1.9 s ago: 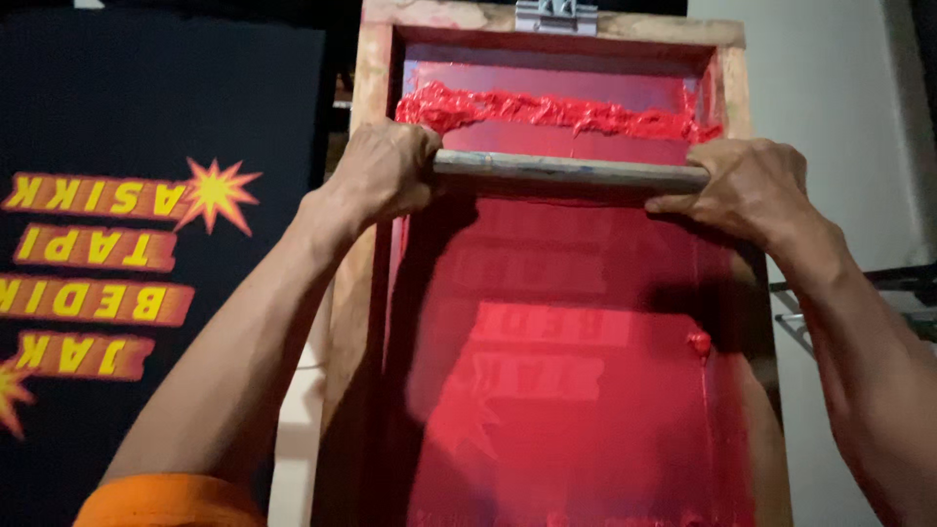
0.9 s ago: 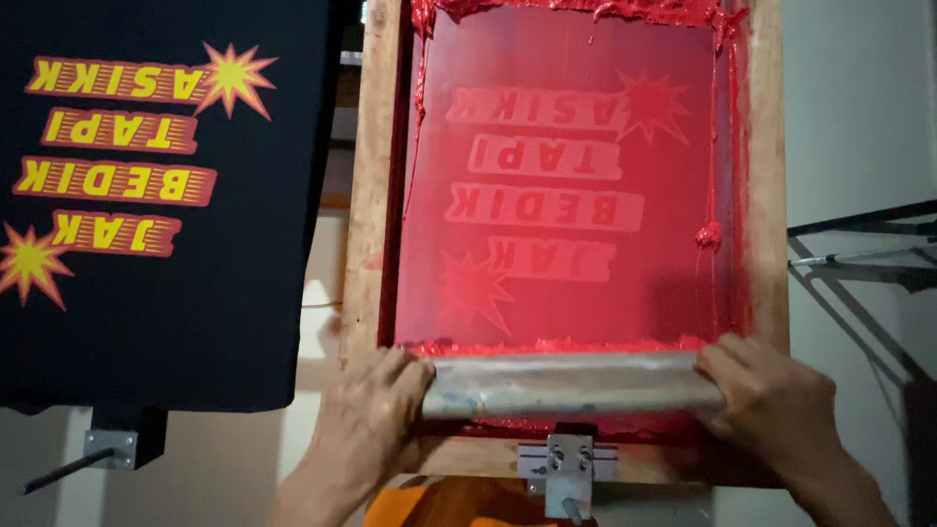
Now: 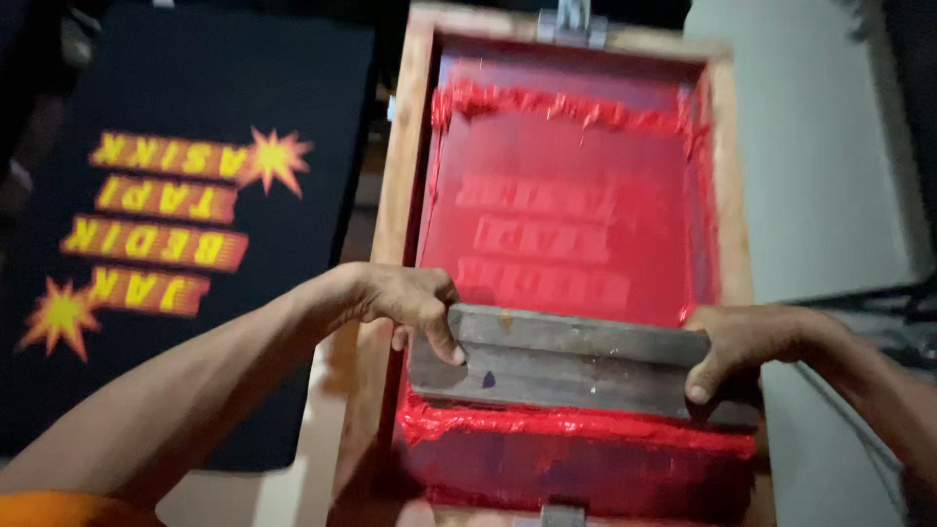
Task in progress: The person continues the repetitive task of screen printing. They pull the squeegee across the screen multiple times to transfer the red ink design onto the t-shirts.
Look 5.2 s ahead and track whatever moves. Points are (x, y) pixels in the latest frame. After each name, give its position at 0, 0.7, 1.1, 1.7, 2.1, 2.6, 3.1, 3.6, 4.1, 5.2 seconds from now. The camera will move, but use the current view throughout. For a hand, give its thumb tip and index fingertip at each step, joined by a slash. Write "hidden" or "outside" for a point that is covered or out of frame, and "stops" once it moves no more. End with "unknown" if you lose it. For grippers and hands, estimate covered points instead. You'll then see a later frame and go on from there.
long squeegee: (580, 366) (558, 185) (572, 136) (575, 119) (569, 170) (566, 334) (566, 493) (584, 289) (560, 158) (572, 127)
left hand: (458, 370)/(456, 362) (466, 165)/(469, 162) (467, 129)/(470, 135) (457, 132)/(461, 116) (457, 177)/(457, 164) (422, 340)/(433, 322) outside/(422, 490) (469, 289)/(459, 278) (471, 148)/(474, 141) (457, 137)/(454, 125)
right hand: (697, 413)/(703, 396) (661, 221)/(661, 205) (677, 171)/(682, 156) (641, 164)/(690, 149) (641, 213)/(688, 196) (698, 349)/(703, 355) (671, 513)/(704, 505) (681, 332)/(693, 312) (662, 202)/(660, 190) (634, 163)/(684, 155)

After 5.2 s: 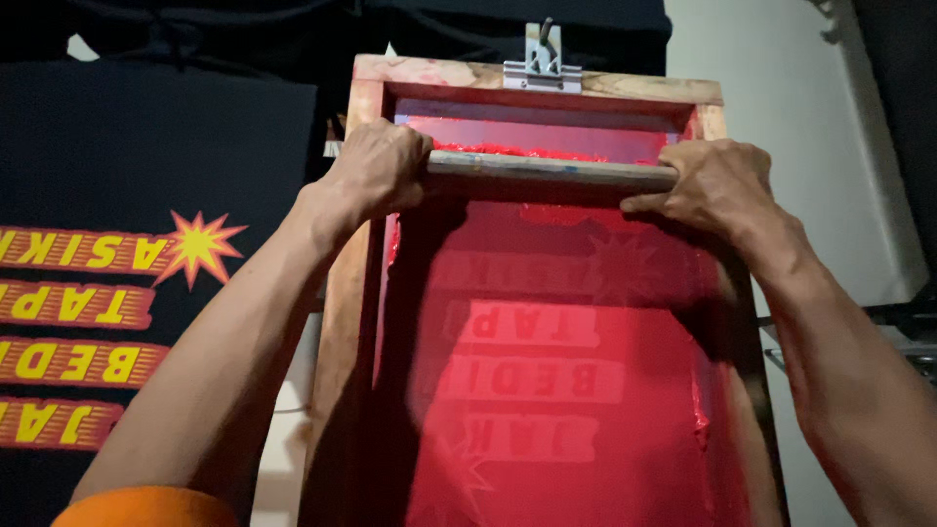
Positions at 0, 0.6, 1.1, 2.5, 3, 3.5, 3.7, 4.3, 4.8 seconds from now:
long squeegee: (549, 176) (551, 313) outside (536, 251) (550, 169) (554, 180) (552, 208) (557, 393) outside
left hand: (417, 191)/(412, 177) (397, 324)/(401, 310) outside (416, 253)/(417, 249) (433, 195)/(425, 184) (429, 201)/(420, 186) (420, 227)/(417, 209) (399, 418)/(405, 395) outside
right hand: (621, 214)/(678, 202) (634, 347)/(698, 334) outside (659, 297)/(651, 270) (642, 204)/(672, 188) (626, 224)/(676, 205) (624, 250)/(684, 236) (649, 423)/(713, 412) outside

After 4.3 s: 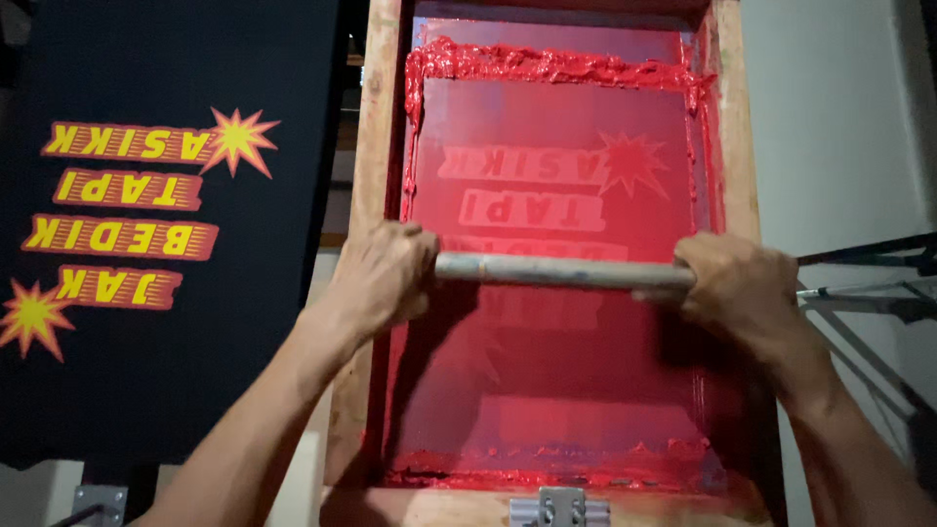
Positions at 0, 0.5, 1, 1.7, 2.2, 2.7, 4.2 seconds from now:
long squeegee: (559, 272) (556, 445) (574, 431) (578, 457) (584, 466) (580, 454) (589, 477)
wooden printing screen with red ink: (553, 231) (553, 231) (553, 231) (569, 214) (566, 223) (554, 224) (562, 222)
left hand: (417, 295)/(423, 274) (443, 474)/(419, 449) (442, 470)/(420, 418) (357, 425)/(370, 417) (360, 426)/(370, 420) (354, 426)/(372, 421) (344, 425)/(366, 465)
right hand: (643, 299)/(703, 290) (688, 451)/(696, 453) (580, 454)/(607, 419) (601, 480)/(601, 482) (605, 477)/(609, 490) (617, 467)/(605, 475) (624, 502)/(614, 506)

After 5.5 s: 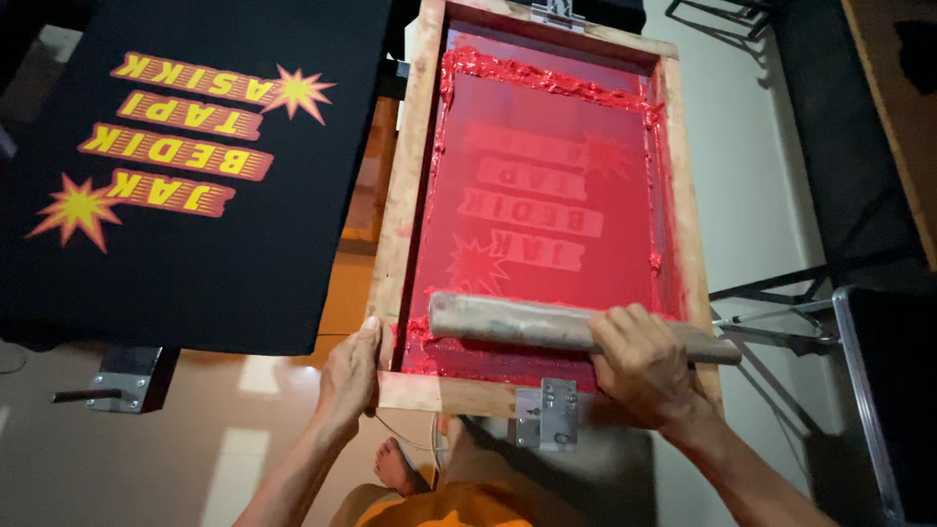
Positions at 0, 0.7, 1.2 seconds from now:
long squeegee: (580, 329) (604, 314) (586, 351)
right hand: (597, 350)/(601, 351) (615, 343)/(631, 337) (594, 382)/(600, 362)

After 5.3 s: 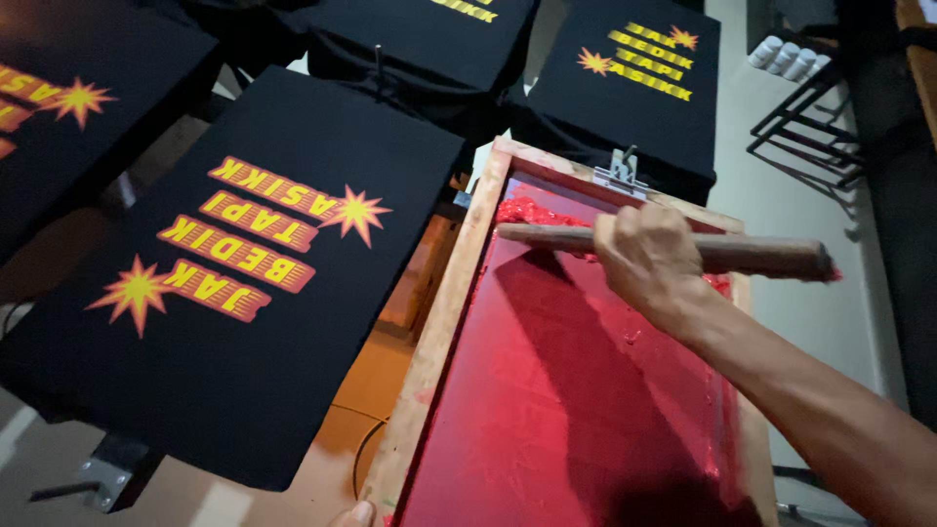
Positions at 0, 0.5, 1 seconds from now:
long squeegee: (662, 249) (699, 234) hidden
right hand: (617, 258)/(623, 250) (654, 242)/(690, 229) unknown

